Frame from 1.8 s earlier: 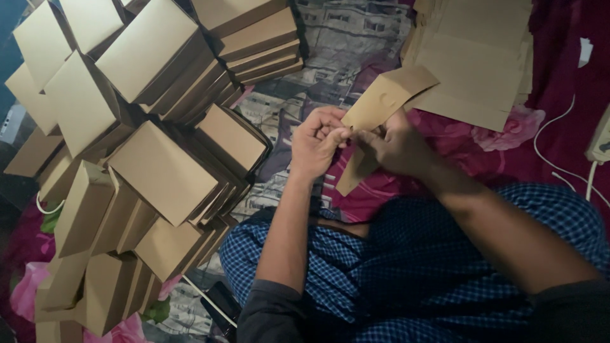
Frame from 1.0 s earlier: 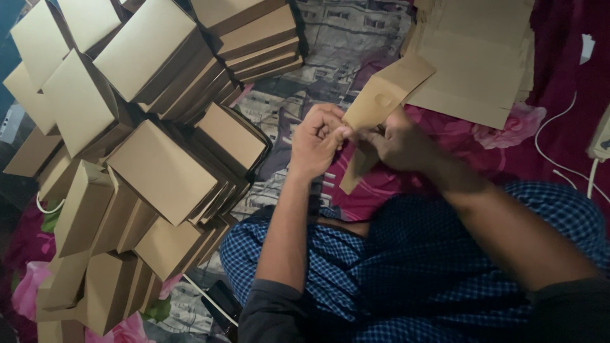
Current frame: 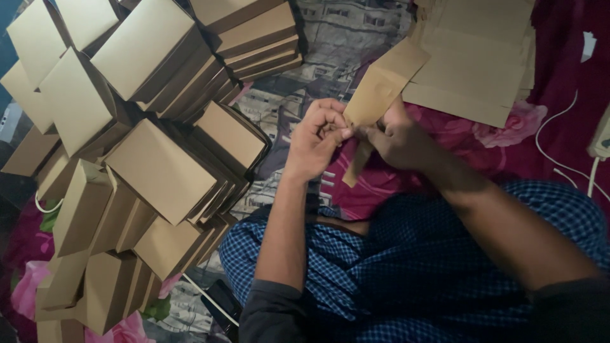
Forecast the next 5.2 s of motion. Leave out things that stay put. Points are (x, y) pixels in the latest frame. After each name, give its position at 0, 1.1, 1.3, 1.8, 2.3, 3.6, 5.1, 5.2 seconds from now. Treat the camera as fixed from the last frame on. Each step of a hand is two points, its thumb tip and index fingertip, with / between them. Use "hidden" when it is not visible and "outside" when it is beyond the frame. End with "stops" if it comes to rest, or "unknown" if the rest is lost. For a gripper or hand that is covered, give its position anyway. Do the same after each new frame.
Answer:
brown cardboard folding box: (374, 105) (373, 104) (373, 104) (372, 102) (380, 95) (388, 94) (385, 94) (384, 92)
left hand: (349, 129)/(345, 126) (348, 120)/(344, 116) (347, 120)/(341, 113) (348, 120)/(339, 113) (365, 123)/(354, 105) (357, 117)/(359, 105) (354, 114)/(355, 104) (352, 112)/(353, 102)
right hand: (365, 129)/(370, 99) (370, 130)/(374, 122) (362, 127)/(368, 114) (354, 129)/(364, 107) (367, 110)/(381, 81) (363, 107)/(394, 93) (365, 108)/(399, 99) (365, 111)/(397, 101)

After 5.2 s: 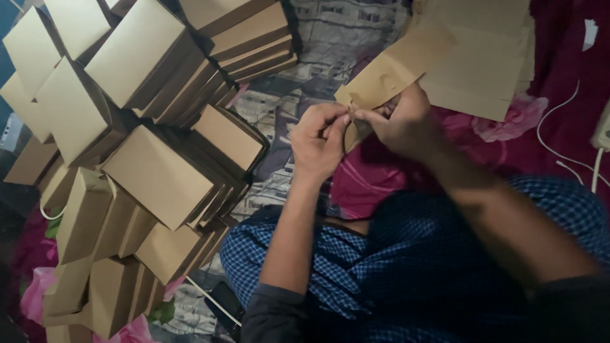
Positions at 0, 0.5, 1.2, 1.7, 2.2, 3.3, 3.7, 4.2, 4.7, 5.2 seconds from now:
brown cardboard folding box: (376, 91) (376, 91) (375, 90) (371, 91) (359, 102) (357, 145) (357, 133) (351, 122) (356, 129) (361, 141)
left hand: (345, 112)/(346, 102) (348, 118)/(350, 112) (345, 119)/(352, 111) (348, 113)/(348, 102) (348, 127)/(330, 100) (314, 150)/(316, 141) (325, 155)/(323, 144) (329, 149)/(322, 136) (325, 148)/(326, 142) (331, 157)/(331, 130)
right hand: (359, 109)/(391, 99) (352, 107)/(375, 101) (362, 108)/(386, 105) (359, 113)/(372, 111) (352, 121)/(363, 98) (390, 164)/(394, 153) (389, 132)/(395, 116) (380, 143)/(382, 111) (387, 129)/(391, 110) (385, 131)/(382, 115)

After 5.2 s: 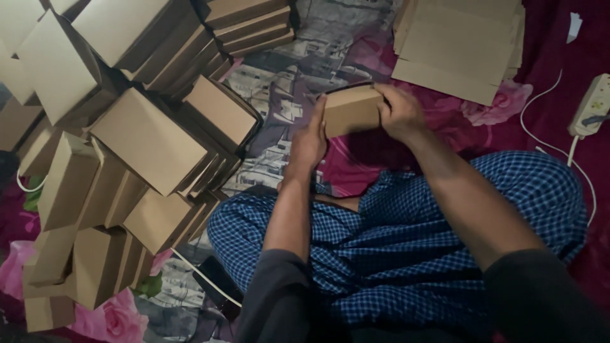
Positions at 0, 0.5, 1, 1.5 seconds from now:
left hand: (322, 123)/(323, 96) (326, 120)/(327, 104) (322, 114)/(325, 104) (324, 110)/(324, 103)
right hand: (376, 102)/(373, 86) (378, 105)/(376, 93) (383, 105)/(378, 95) (387, 96)/(384, 88)

